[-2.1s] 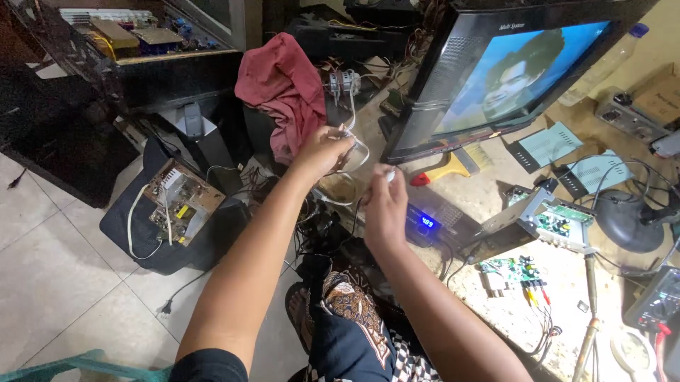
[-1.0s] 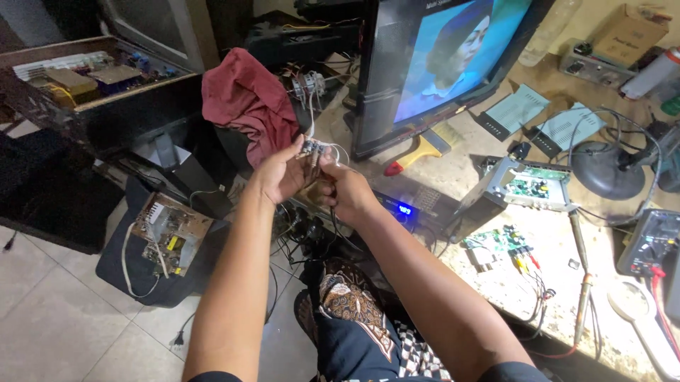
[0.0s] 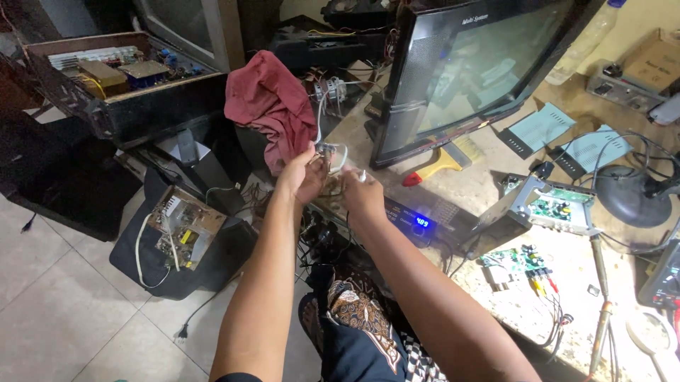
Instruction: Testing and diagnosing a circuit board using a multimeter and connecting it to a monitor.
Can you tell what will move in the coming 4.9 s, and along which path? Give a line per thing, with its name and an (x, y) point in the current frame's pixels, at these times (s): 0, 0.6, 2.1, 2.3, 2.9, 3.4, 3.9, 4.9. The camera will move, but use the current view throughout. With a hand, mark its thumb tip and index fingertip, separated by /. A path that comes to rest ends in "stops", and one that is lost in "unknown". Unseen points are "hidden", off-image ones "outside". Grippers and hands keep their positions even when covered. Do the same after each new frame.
white AV cable with sockets: (324, 151) (333, 152) (340, 147) (340, 148) (343, 151) stops
dark cable with brown plugs: (342, 186) (331, 173) hidden hidden hidden hidden hidden hidden
left hand: (302, 140)/(307, 150) (315, 144)/(320, 147) (326, 143)/(335, 148) (325, 142)/(336, 146) (336, 142)/(332, 153) (333, 147)/(341, 159) (336, 151)/(338, 157) (334, 145)/(343, 149)
right hand: (343, 170)/(340, 178) (336, 161)/(335, 172) (346, 168)/(336, 182) (349, 167)/(338, 179) (351, 167)/(342, 180) (346, 172)/(339, 179) (359, 173)/(363, 169) (334, 178)/(347, 167)

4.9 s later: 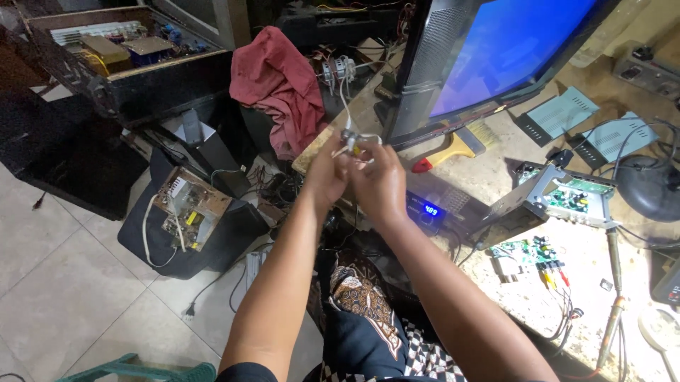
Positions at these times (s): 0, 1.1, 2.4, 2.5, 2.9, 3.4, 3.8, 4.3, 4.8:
black RCA cable with red, white and yellow plugs: (358, 154) (351, 152) (369, 152) (370, 152) (370, 152) (372, 147) (371, 149) (362, 150) (343, 146)
left hand: (342, 127)/(351, 131) (349, 125)/(347, 138) (360, 129)/(350, 129) (360, 127)/(353, 128) (359, 131)/(352, 133) (352, 126)/(347, 131) (359, 133)/(352, 134) (353, 139)/(347, 135) (333, 121)/(342, 124)
right hand: (341, 161)/(355, 150) (351, 193)/(356, 183) (367, 162)/(373, 167) (367, 162)/(375, 168) (371, 162)/(377, 165) (377, 158)/(383, 158) (369, 159)/(375, 164) (361, 158)/(370, 162) (374, 150)/(370, 150)

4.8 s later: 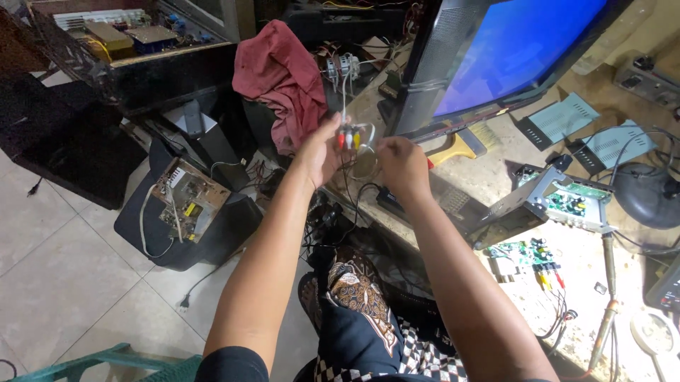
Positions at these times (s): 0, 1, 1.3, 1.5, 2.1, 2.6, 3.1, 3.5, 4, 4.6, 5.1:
white AV cable with sockets: (351, 125) (351, 125) (343, 124) (337, 122) (337, 128) (337, 125) (341, 130) (344, 131) (344, 131) (339, 125) (344, 129)
black RCA cable with red, white and yellow plugs: (348, 141) (351, 142) (339, 139) (334, 138) (336, 143) (343, 148) (340, 148) (343, 146) (342, 146) (342, 145) (349, 154)
left hand: (340, 116)/(349, 119) (354, 123)/(341, 120) (338, 119)/(335, 118) (330, 120)/(327, 119) (334, 126)/(330, 125) (333, 127)/(330, 126) (337, 128)/(328, 129) (339, 132)/(331, 133) (338, 134)/(332, 133) (326, 126)/(324, 129) (343, 130)/(327, 124)
right hand: (380, 146)/(376, 147) (361, 137)/(357, 146) (358, 158)/(362, 155) (360, 165)/(359, 162) (341, 164)/(347, 157) (369, 120)/(367, 111) (351, 150)/(355, 134) (348, 148)/(352, 146) (346, 144)/(350, 145) (361, 144)/(370, 131) (385, 158)/(384, 145)

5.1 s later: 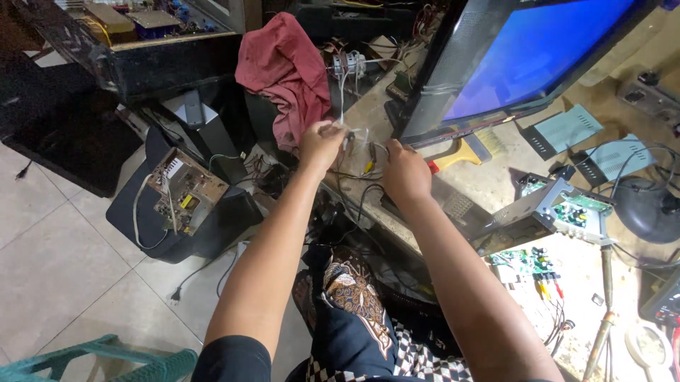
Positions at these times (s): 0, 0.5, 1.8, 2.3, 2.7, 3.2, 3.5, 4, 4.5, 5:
black RCA cable with red, white and yellow plugs: (353, 155) (345, 142) (338, 139) (343, 138) (342, 139) stops
left hand: (348, 130)/(332, 123) (339, 123)/(331, 120) (333, 122)/(326, 124) (333, 124)/(324, 124) (331, 122)/(323, 123) (345, 127)/(330, 125) (345, 130)/(329, 126) (343, 129)/(338, 128) (347, 271)/(343, 266) (352, 284)/(350, 277)
right hand: (390, 161)/(389, 147) (372, 167)/(381, 171) (366, 180)/(368, 174) (338, 155)/(346, 151) (345, 149)/(346, 151) (349, 146)/(345, 153) (349, 146)/(346, 153) (384, 372)/(377, 350) outside outside

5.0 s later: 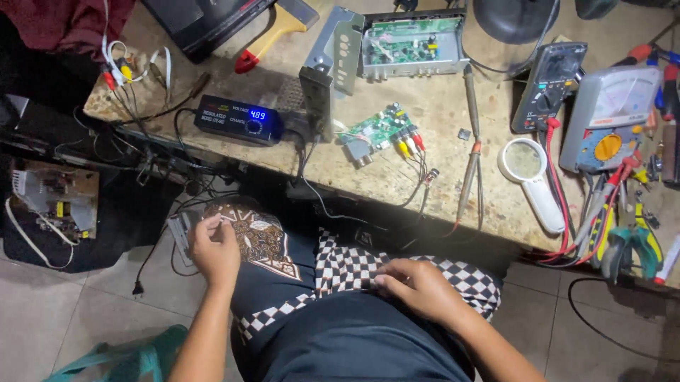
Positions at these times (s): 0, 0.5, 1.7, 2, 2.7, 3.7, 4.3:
small DC jack on thin wire: (431, 174) (428, 177) (355, 287) (310, 267) (196, 258) (234, 264) (248, 253)
left hand: (224, 225)/(220, 219) (257, 227)/(257, 221) (341, 305)/(343, 297) (295, 290)/(296, 270) (189, 291)/(193, 278) (224, 287)/(237, 273) (233, 274)/(246, 271)
right hand: (380, 278)/(378, 282) (421, 183)/(435, 170) (361, 293)/(367, 275) (350, 270)/(351, 267) (285, 256)/(286, 239) (221, 233)/(219, 225) (247, 234)/(244, 227)

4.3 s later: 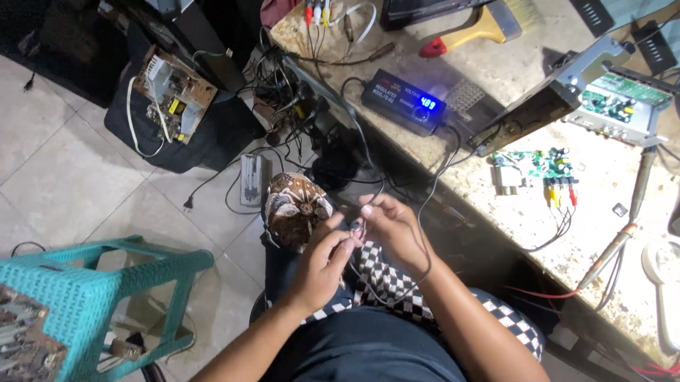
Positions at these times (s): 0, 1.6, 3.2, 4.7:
small DC jack on thin wire: (356, 226) (344, 209) (366, 207) (463, 270)
left hand: (351, 241)/(358, 243) (337, 211)/(350, 215) (364, 226)/(371, 221) (463, 273)/(466, 263)
right hand: (365, 209)/(361, 201) outside unknown

